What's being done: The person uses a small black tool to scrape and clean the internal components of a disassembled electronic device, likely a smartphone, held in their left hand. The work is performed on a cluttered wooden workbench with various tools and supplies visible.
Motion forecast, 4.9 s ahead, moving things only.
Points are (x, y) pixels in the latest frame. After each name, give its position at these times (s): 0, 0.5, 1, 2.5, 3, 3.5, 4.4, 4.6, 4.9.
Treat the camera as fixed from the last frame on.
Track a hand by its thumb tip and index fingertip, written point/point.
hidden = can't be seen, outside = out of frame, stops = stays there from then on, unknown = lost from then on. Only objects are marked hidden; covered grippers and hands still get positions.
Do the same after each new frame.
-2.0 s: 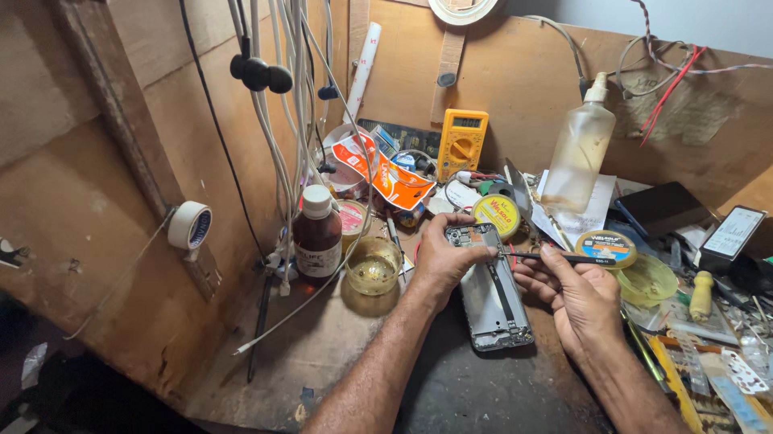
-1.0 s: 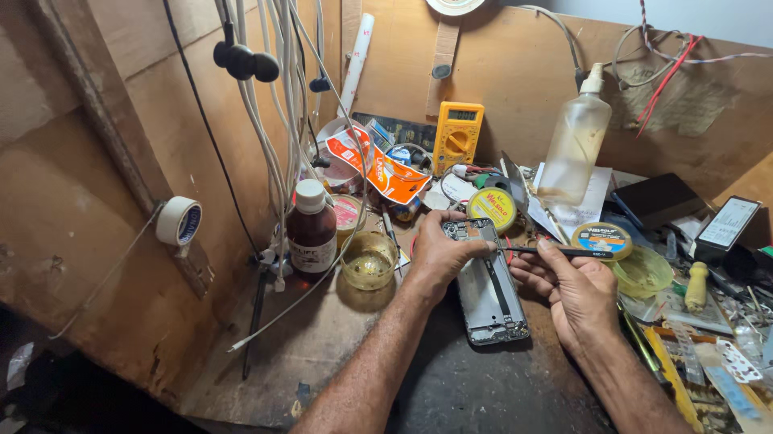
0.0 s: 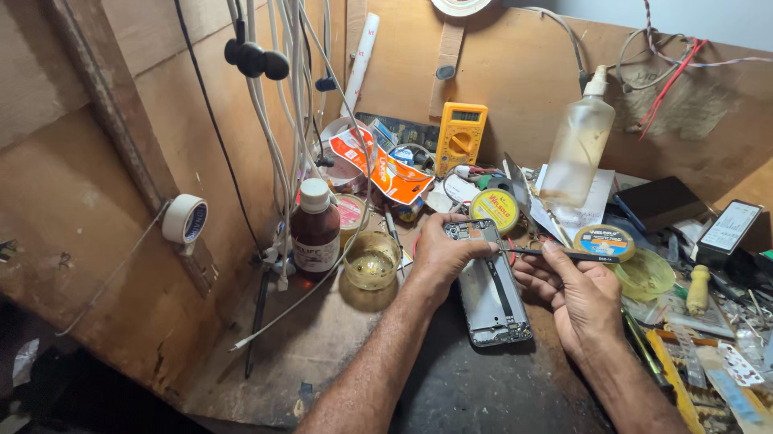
black tweezers: (565, 254) (569, 252) (575, 240) (526, 238) (546, 240) (539, 237) (578, 239) (554, 234) (525, 233)
left hand: (493, 248)/(463, 219) (493, 249)/(464, 219) (493, 252)/(464, 220) (491, 254)/(461, 221) (474, 236)/(459, 216) (481, 239)/(461, 218) stops
right hand: (552, 246)/(540, 246) (569, 238)/(547, 249) (556, 229)/(539, 236) (504, 254)/(501, 253) (524, 247)/(519, 255) (513, 247)/(509, 248) (577, 231)/(568, 234) (531, 234)/(523, 234) (501, 252)/(506, 249)

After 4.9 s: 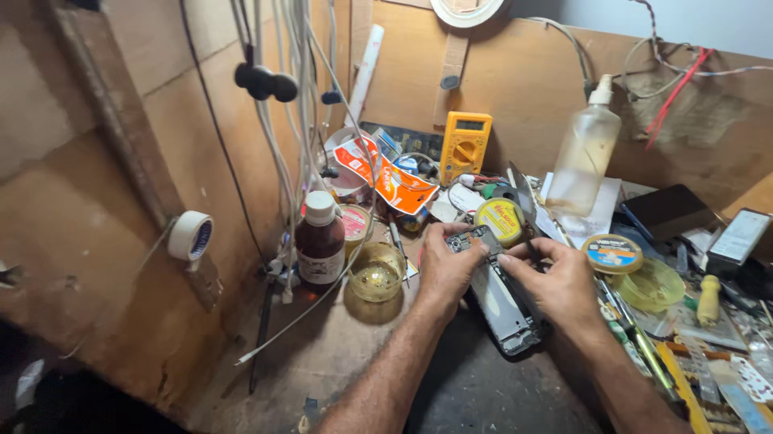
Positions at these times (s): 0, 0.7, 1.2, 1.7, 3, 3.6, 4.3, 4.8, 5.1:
disassembled smartphone: (495, 291) (501, 298) (503, 299) (510, 301) (502, 300) (509, 302) (512, 298) (514, 300) (515, 303)
black tweezers: (529, 241) (539, 256) (533, 258) (558, 260) (541, 261) (546, 260) (555, 257) (551, 254) (548, 255)
left hand: (484, 248)/(461, 228) (502, 251)/(493, 254) (501, 256)/(492, 259) (497, 254)/(493, 255) (505, 254)/(496, 251) (508, 258)/(496, 260) (497, 255)/(488, 221) (492, 259)/(486, 236) (495, 261)/(489, 236)
right hand: (505, 260)/(510, 257) (513, 264)/(520, 258) (512, 268)/(515, 262) (531, 265)/(528, 260) (520, 265)/(526, 264) (516, 267)/(514, 261) (526, 261)/(523, 265) stops

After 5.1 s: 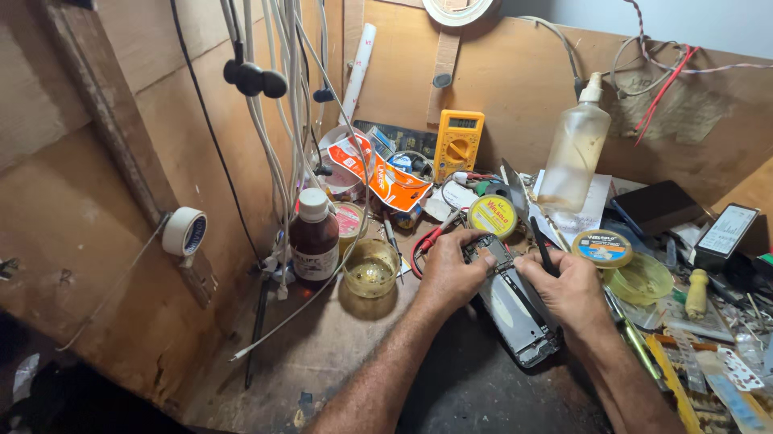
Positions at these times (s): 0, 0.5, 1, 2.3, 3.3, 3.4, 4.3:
black tweezers: (543, 252) (542, 250) (541, 251) (536, 250) (536, 249) (537, 248) (566, 283)
right hand: (519, 261)/(515, 263) (517, 262)/(517, 267) (514, 260)/(512, 267) (517, 263)/(508, 265) (514, 264)/(509, 264) (516, 262)/(512, 263) (544, 296)/(537, 301)

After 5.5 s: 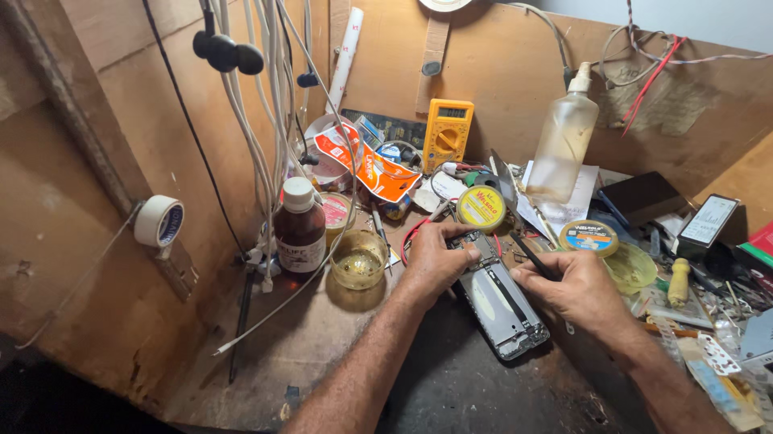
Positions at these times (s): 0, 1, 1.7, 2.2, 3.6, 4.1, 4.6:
black tweezers: (536, 262) (529, 248) (529, 244) (527, 246) (565, 243) (563, 257) (561, 259)
right hand: (519, 276)/(516, 277) (509, 261)/(507, 263) (507, 257)/(503, 259) (507, 259)/(503, 265) (541, 248)/(539, 241) (533, 250)/(530, 242) (530, 252)/(526, 244)

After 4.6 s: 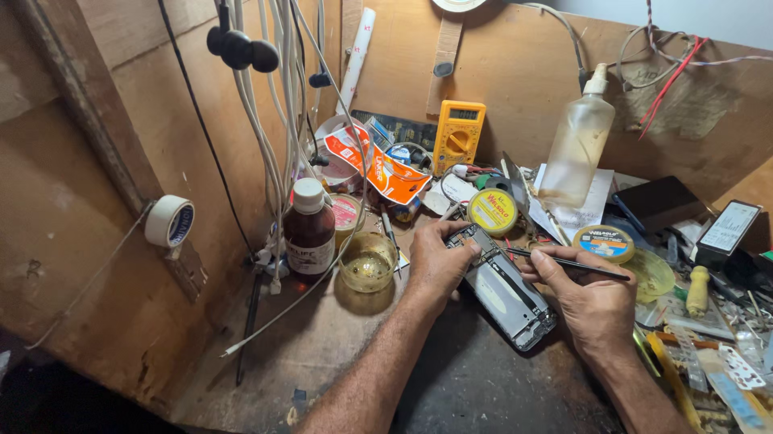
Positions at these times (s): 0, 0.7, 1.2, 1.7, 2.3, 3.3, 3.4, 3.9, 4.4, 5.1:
black tweezers: (571, 264) (568, 263) (569, 263) (567, 261) (567, 263) (560, 273) (560, 275) stops
right hand: (540, 257)/(535, 248) (536, 256)/(532, 248) (540, 257)/(536, 248) (536, 254)/(532, 247) (535, 256)/(530, 248) (530, 268)/(526, 255) (528, 270)/(526, 257) stops

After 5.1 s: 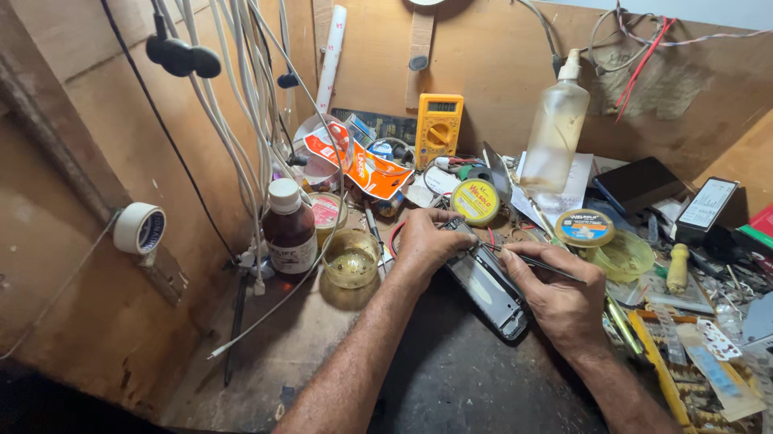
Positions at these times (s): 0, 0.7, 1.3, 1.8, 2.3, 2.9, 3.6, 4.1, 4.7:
black tweezers: (540, 264) (542, 263) (559, 212) (508, 225) stops
right hand: (508, 261)/(509, 247) (510, 258)/(508, 245) (540, 205)/(528, 223) (484, 240)/(486, 245) (482, 241)/(485, 245) (483, 242)/(483, 245) (481, 241)/(485, 245) (488, 240)/(485, 246) (489, 238)/(488, 245)

